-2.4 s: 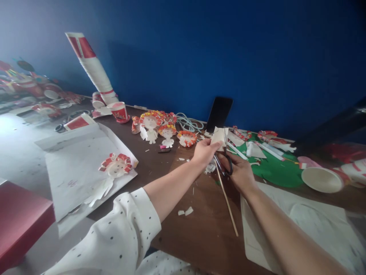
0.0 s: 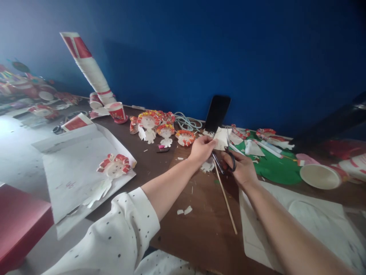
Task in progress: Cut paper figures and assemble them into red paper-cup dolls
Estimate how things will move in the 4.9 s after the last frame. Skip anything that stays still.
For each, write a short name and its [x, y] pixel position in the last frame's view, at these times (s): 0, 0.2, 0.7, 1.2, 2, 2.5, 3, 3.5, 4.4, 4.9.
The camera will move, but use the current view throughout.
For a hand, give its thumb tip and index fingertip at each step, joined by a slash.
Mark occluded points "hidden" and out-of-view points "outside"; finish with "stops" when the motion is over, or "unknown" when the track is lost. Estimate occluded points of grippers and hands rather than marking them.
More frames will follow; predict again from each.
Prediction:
white paper cutout: [222, 138] [222, 138] [222, 138] [226, 138] [229, 139] [222, 138] [215, 130] [219, 133] stops
black-handled scissors: [228, 151] [229, 151] [229, 151] [232, 152] [242, 147] [240, 148] [224, 153] [228, 152] stops
left hand: [218, 139]/[214, 145] [218, 139]/[214, 145] [218, 139]/[214, 144] [219, 143]/[219, 142] [225, 149]/[221, 147] [216, 139]/[212, 142] [214, 133]/[210, 138] [220, 138]/[216, 140] stops
right hand: [222, 151]/[223, 161] [222, 152]/[222, 160] [221, 153]/[224, 162] [224, 151]/[224, 156] [229, 149]/[233, 146] [229, 149]/[230, 144] [218, 154]/[214, 152] [221, 152]/[217, 150] [221, 152]/[218, 155] [220, 152]/[218, 157]

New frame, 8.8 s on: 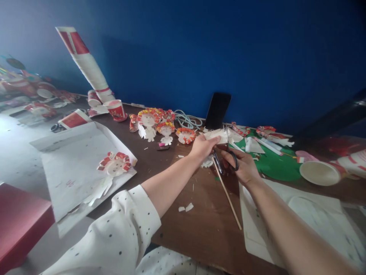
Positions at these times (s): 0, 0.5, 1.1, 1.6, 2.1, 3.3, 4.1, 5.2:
white paper cutout: [217, 136] [217, 136] [218, 137] [219, 138] hidden [221, 146] [229, 148] [232, 147]
black-handled scissors: [229, 150] [228, 149] [228, 150] [230, 150] [229, 151] [230, 152] [233, 154] [235, 155]
right hand: [221, 152]/[223, 160] [221, 151]/[220, 157] [220, 151]/[217, 149] [222, 151]/[224, 160] [221, 151]/[225, 161] [222, 154]/[224, 161] [223, 156]/[227, 164] [224, 158]/[230, 165]

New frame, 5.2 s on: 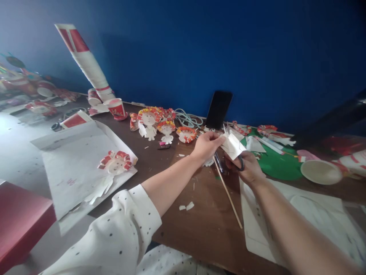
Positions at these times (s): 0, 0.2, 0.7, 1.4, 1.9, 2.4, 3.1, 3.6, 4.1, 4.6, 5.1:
white paper cutout: [233, 146] [232, 146] [232, 145] [230, 141] [222, 145] [221, 145] [221, 146] [221, 146] [221, 146] stops
black-handled scissors: [236, 154] [236, 155] [234, 154] [233, 153] [232, 151] [231, 151] [231, 151] [231, 151] [231, 151] [231, 151] [245, 143]
left hand: [225, 137]/[220, 141] [226, 137]/[220, 142] [226, 136]/[219, 141] [224, 134]/[219, 138] [222, 137]/[220, 137] [219, 139]/[221, 138] [219, 140]/[222, 138] [219, 140]/[222, 139] [219, 141]/[222, 139] [219, 140]/[222, 139] [222, 140]/[223, 138]
right hand: [225, 157]/[231, 164] [225, 158]/[232, 165] [223, 155]/[230, 164] [222, 153]/[226, 161] [222, 153]/[226, 160] [222, 151]/[225, 159] [223, 151]/[226, 159] [222, 152]/[225, 160] [221, 152]/[224, 160] [222, 152]/[226, 160] [234, 145]/[231, 140]

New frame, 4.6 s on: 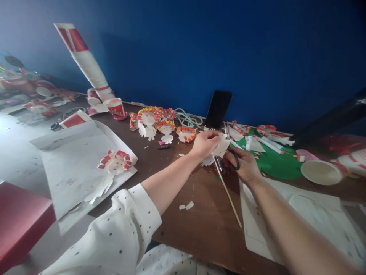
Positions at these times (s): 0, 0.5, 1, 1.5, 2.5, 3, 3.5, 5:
white paper cutout: [221, 146] [224, 146] [229, 146] [225, 140] [230, 134] [227, 134] [215, 125] [218, 122]
black-handled scissors: [230, 150] [245, 143] [248, 144] [249, 142] [250, 144] [248, 144] [226, 149] [222, 150]
left hand: [219, 140]/[222, 138] [221, 140]/[223, 137] [232, 150]/[228, 142] [224, 141]/[220, 136] [227, 142]/[224, 143] [230, 144]/[225, 146] [218, 135]/[215, 136] [218, 133]/[216, 135]
right hand: [222, 151]/[226, 159] [234, 144]/[231, 140] [236, 145]/[238, 139] [236, 144]/[237, 138] [237, 144]/[241, 136] [234, 144]/[238, 137] [219, 151]/[215, 148] [215, 155]/[212, 152]

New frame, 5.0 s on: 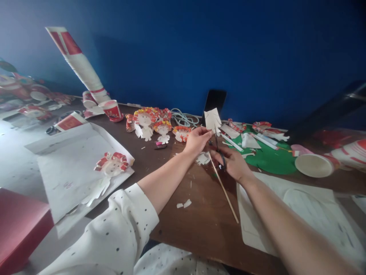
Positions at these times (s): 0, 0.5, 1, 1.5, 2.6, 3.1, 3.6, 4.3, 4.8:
right hand: [211, 153]/[208, 150] [214, 149]/[211, 148] [217, 149]/[215, 152] [216, 149]/[216, 155] [215, 150]/[211, 149] stops

